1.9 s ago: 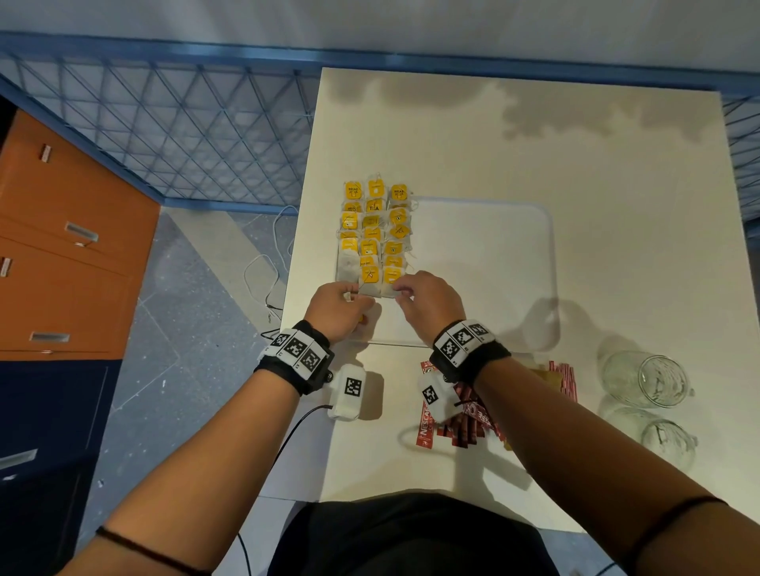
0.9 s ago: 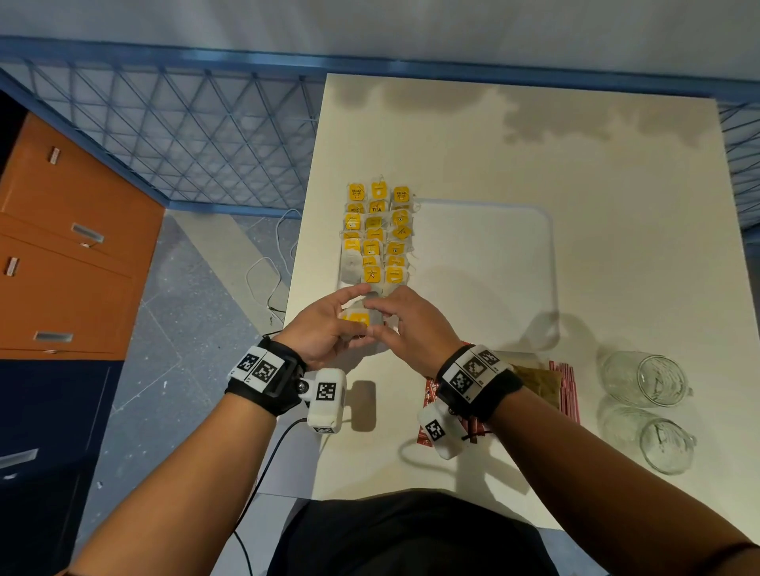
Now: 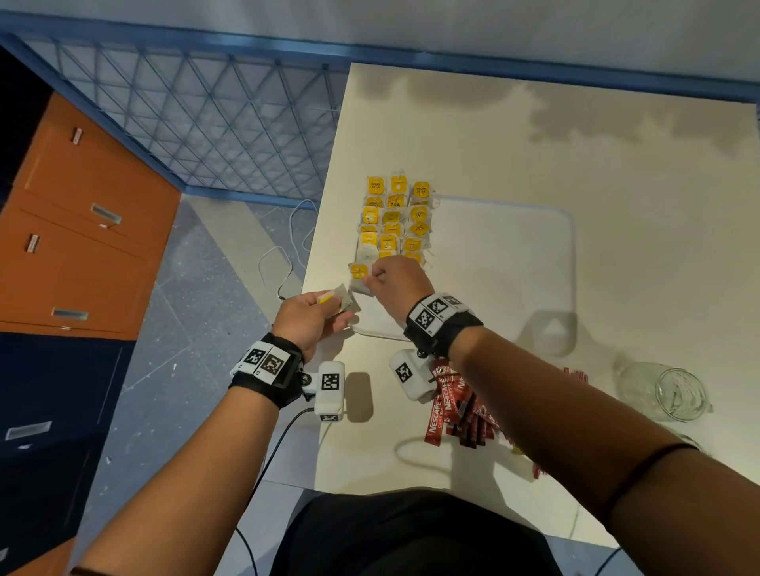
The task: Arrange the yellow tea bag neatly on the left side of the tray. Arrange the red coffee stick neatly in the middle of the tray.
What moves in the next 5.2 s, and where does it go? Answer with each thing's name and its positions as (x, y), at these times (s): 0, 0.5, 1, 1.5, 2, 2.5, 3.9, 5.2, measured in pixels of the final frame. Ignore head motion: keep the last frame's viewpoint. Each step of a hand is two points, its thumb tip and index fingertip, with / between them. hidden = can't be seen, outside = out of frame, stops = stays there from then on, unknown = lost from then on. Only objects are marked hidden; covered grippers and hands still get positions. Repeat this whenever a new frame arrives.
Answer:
yellow tea bag: (335, 297) (339, 305) (354, 307) (367, 303) (362, 288) stops
bunch of red coffee sticks: (460, 411) (460, 411) (460, 411) (460, 411) (460, 411) (460, 411) (460, 411) (504, 414)
left hand: (336, 301)/(344, 302) (335, 302)/(343, 300) (356, 304)/(361, 299) (370, 299)/(357, 290) (356, 289)/(353, 296) (357, 286)/(359, 285) (425, 379)/(410, 382) (483, 396)/(476, 402)
right hand: (367, 278)/(375, 294) (366, 267)/(375, 263) (368, 309)/(363, 299) (374, 307)/(369, 303) (370, 297)/(369, 300) (385, 307)/(377, 306) (497, 391)/(504, 382) (490, 405)/(488, 408)

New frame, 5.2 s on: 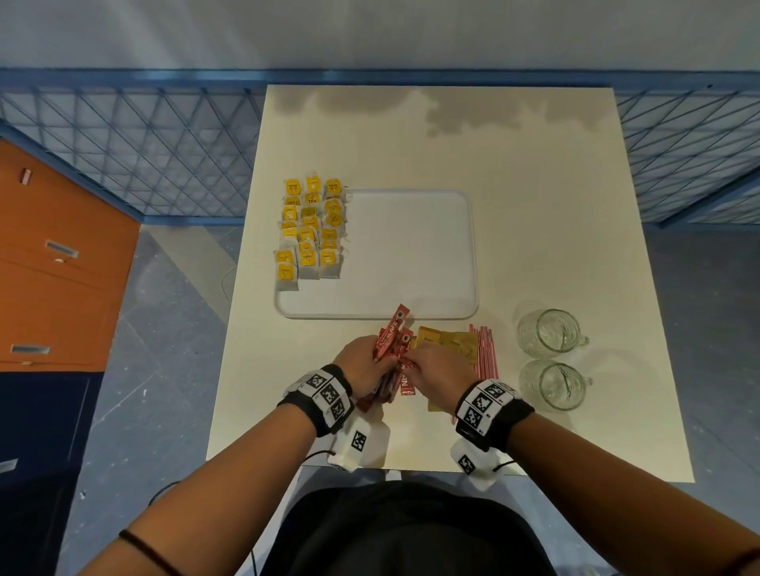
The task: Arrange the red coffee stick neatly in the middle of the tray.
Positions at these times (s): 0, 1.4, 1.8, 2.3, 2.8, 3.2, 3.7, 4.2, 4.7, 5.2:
bunch of red coffee sticks: (391, 356) (406, 320) (362, 273) (316, 218) (306, 187) (300, 179) (302, 186) (313, 190) (336, 202) (346, 218)
red coffee stick: hidden (423, 296) (401, 298) (371, 261) (370, 225) (372, 206) (368, 202) (368, 195) stops
red coffee stick: hidden (453, 295) (422, 292) (411, 242) (410, 206) (402, 186) (397, 183) (390, 207) (381, 236) (391, 255)
red coffee stick: hidden (365, 284) (335, 256) (293, 215) (288, 192) (291, 192) (296, 201) (301, 201) (320, 207) (325, 216)
left hand: (396, 356)/(392, 362) (415, 327)/(406, 340) (388, 292)/(382, 302) (351, 245)/(348, 251) (338, 212)/(341, 225) (324, 203)/(333, 222) (329, 215)/(334, 233) (338, 221)/(336, 239) (363, 231)/(354, 255) (368, 246)/(366, 255)
right hand: (403, 362)/(405, 368) (422, 302)/(427, 312) (406, 293)/(399, 298) (388, 253)/(384, 258) (392, 213)/(389, 220) (391, 191)/(392, 204) (392, 188)/(394, 204) (389, 182)/(395, 209) (391, 241)/(377, 230) (402, 243)/(391, 262)

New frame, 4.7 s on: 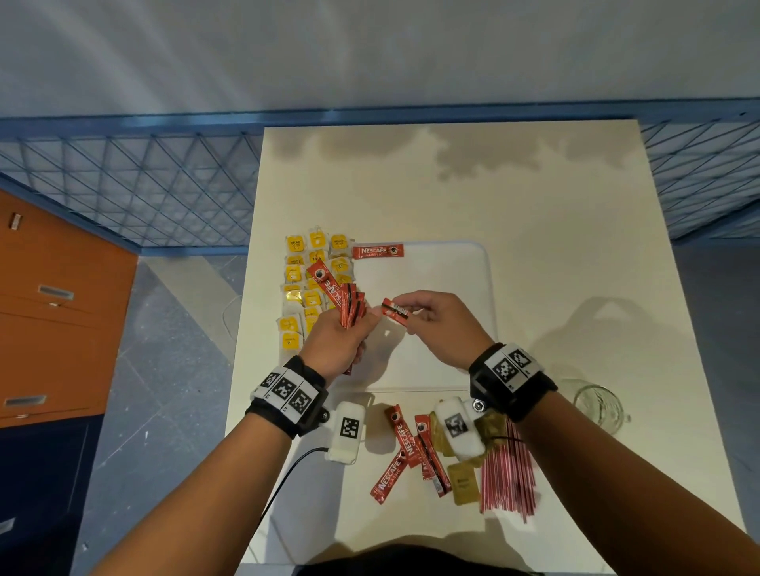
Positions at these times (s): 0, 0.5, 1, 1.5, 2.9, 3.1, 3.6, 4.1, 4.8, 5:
bunch of red coffee sticks: (349, 305) (355, 316) (351, 316) (339, 310) (318, 312) (317, 312) (332, 319) (373, 352) (353, 342) (341, 332)
red coffee stick: (397, 312) (406, 334) (402, 329) (388, 318) (378, 264) stops
red coffee stick: (328, 283) (333, 292) (325, 296) (310, 288) (292, 291) (292, 293) (312, 300) (363, 332) (399, 324) (390, 325)
left hand: (377, 307)/(367, 334) (382, 323)/(379, 332) (378, 326)/(382, 322) (363, 322)/(367, 313) (340, 316)/(343, 316) (338, 317)/(341, 318) (352, 323)/(352, 343) (395, 367)/(382, 384) (380, 351)/(378, 353) (367, 333)/(367, 341)
right hand: (407, 315)/(392, 303) (420, 320)/(408, 340) (417, 332)/(408, 323) (417, 313)/(415, 310) (400, 254)/(400, 257) (401, 255)/(401, 258) (397, 257)/(398, 256) (358, 316)/(356, 302) (412, 312)/(413, 308) (407, 317)/(409, 311)

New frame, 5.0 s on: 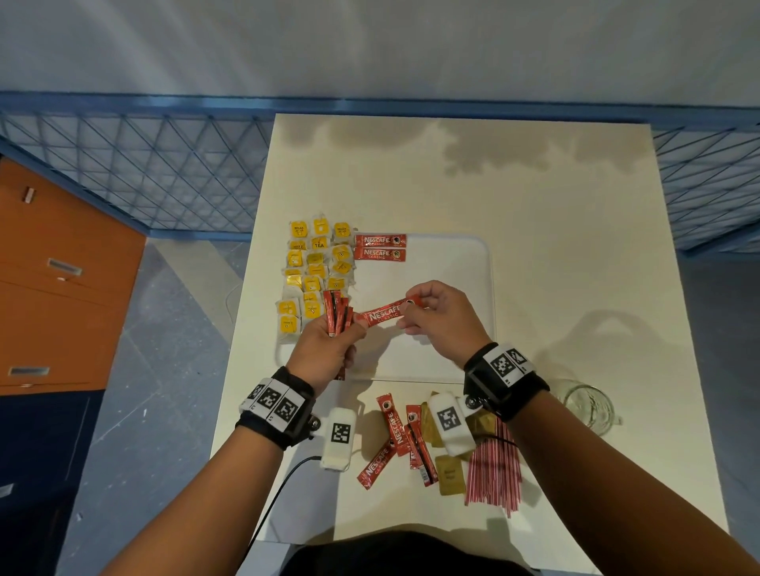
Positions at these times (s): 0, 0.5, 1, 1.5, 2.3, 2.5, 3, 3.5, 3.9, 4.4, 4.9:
bunch of red coffee sticks: (337, 317) (324, 296) (319, 295) (321, 298) (322, 298) (322, 299) (325, 305) (326, 305) (332, 309) (355, 333) (356, 379)
red coffee stick: (386, 314) (375, 298) (380, 266) (376, 264) (375, 267) (375, 267) (371, 267) (371, 268) (372, 261) (379, 263) (379, 263)
red coffee stick: hidden hidden hidden hidden hidden hidden hidden hidden hidden (365, 320) (384, 333)
left hand: (363, 320)/(363, 327) (346, 296)/(351, 312) (340, 293)/(344, 308) (342, 301)/(345, 313) (343, 301)/(345, 313) (343, 300)/(345, 316) (344, 304)/(346, 315) (345, 303)/(346, 316) (350, 303)/(356, 308) (369, 337)/(378, 331) (374, 366)/(384, 359)
right hand: (403, 307)/(405, 301) (403, 297)/(399, 295) (401, 262)/(397, 263) (403, 259)/(398, 264) (398, 263)/(397, 260) (394, 259)/(393, 252) (382, 258)/(376, 248) (377, 269)/(376, 261) (374, 265)/(376, 259) (371, 292)/(363, 303) (408, 313)/(399, 315)

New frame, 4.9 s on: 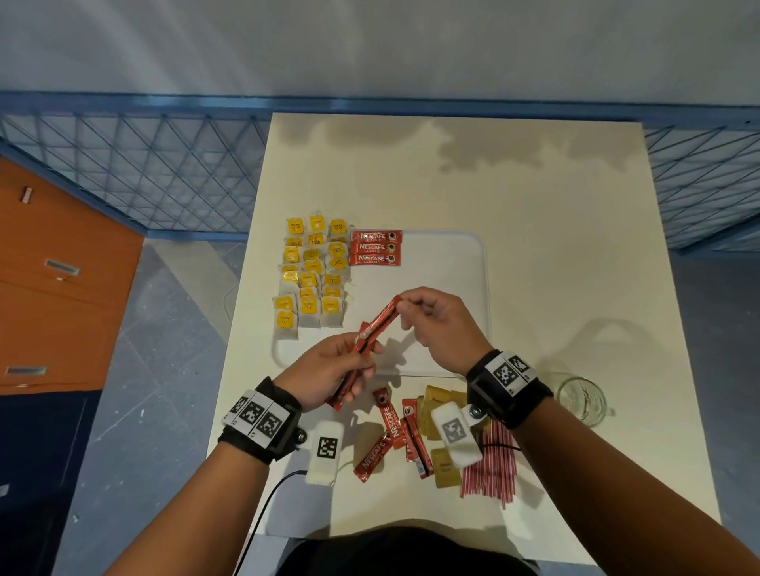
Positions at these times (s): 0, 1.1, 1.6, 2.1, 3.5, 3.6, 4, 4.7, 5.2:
bunch of red coffee sticks: (351, 372) (328, 330) (333, 330) (328, 329) (355, 371) (354, 374) (339, 356) (319, 348) (311, 344)
red coffee stick: (379, 324) (376, 319) (381, 274) (374, 272) stops
red coffee stick: hidden hidden hidden hidden (375, 362) (376, 356) (389, 347) (380, 292) (371, 286)
left hand: (370, 359)/(379, 352) (353, 320)/(351, 319) (346, 313)/(351, 309) (341, 315)/(346, 311) (369, 340)/(382, 358) (367, 344)/(377, 360) (365, 354)/(364, 348) (335, 334)/(341, 329) (328, 325)/(334, 326)
right hand: (403, 306)/(395, 308) (407, 320)/(401, 314) (407, 274)/(404, 270) (391, 272)/(393, 275) (391, 330)/(388, 337) (399, 330)/(394, 334) (403, 342)/(401, 326) (396, 295)/(397, 293) (388, 280)/(389, 283)

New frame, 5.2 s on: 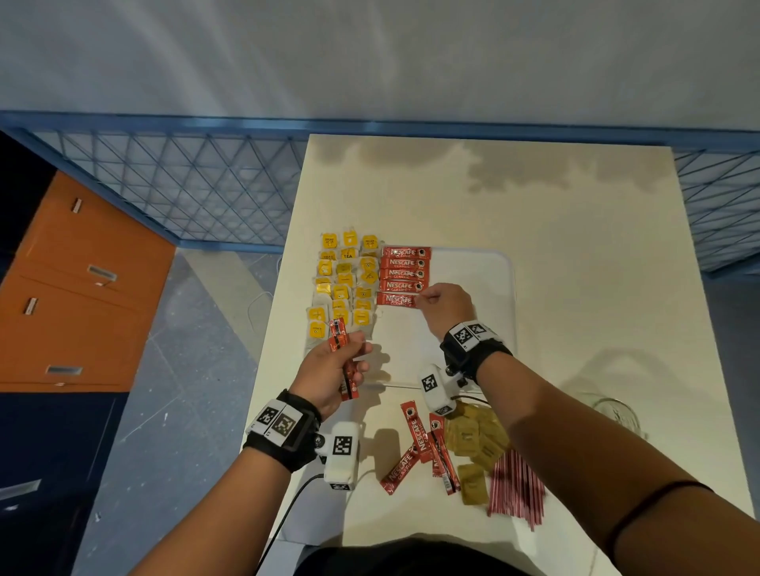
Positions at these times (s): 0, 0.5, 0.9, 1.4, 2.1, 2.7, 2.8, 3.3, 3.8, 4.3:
bunch of red coffee sticks: (344, 355) (345, 359) (356, 362) (380, 393) (356, 364) (344, 345) (345, 344) (344, 349) (346, 349) (372, 375)
red coffee stick: hidden hidden hidden (389, 375) (405, 363) (400, 337) (403, 325) (401, 309) stops
left hand: (362, 337)/(366, 338) (364, 340)/(367, 341) (371, 357)/(382, 344) (404, 384)/(412, 379) (382, 362)/(385, 362) (362, 336)/(371, 342) (357, 334)/(368, 342) (359, 340)/(368, 347) (365, 345)/(371, 351) (366, 366)/(391, 359)
right hand: (418, 296)/(418, 298) (420, 293)/(422, 296) (420, 287)/(428, 291) (386, 349)/(386, 357) (425, 361)/(420, 350) (428, 337)/(423, 338) (429, 326)/(423, 327) (423, 306)/(421, 310) (419, 304)/(422, 319) (417, 319)/(414, 334)

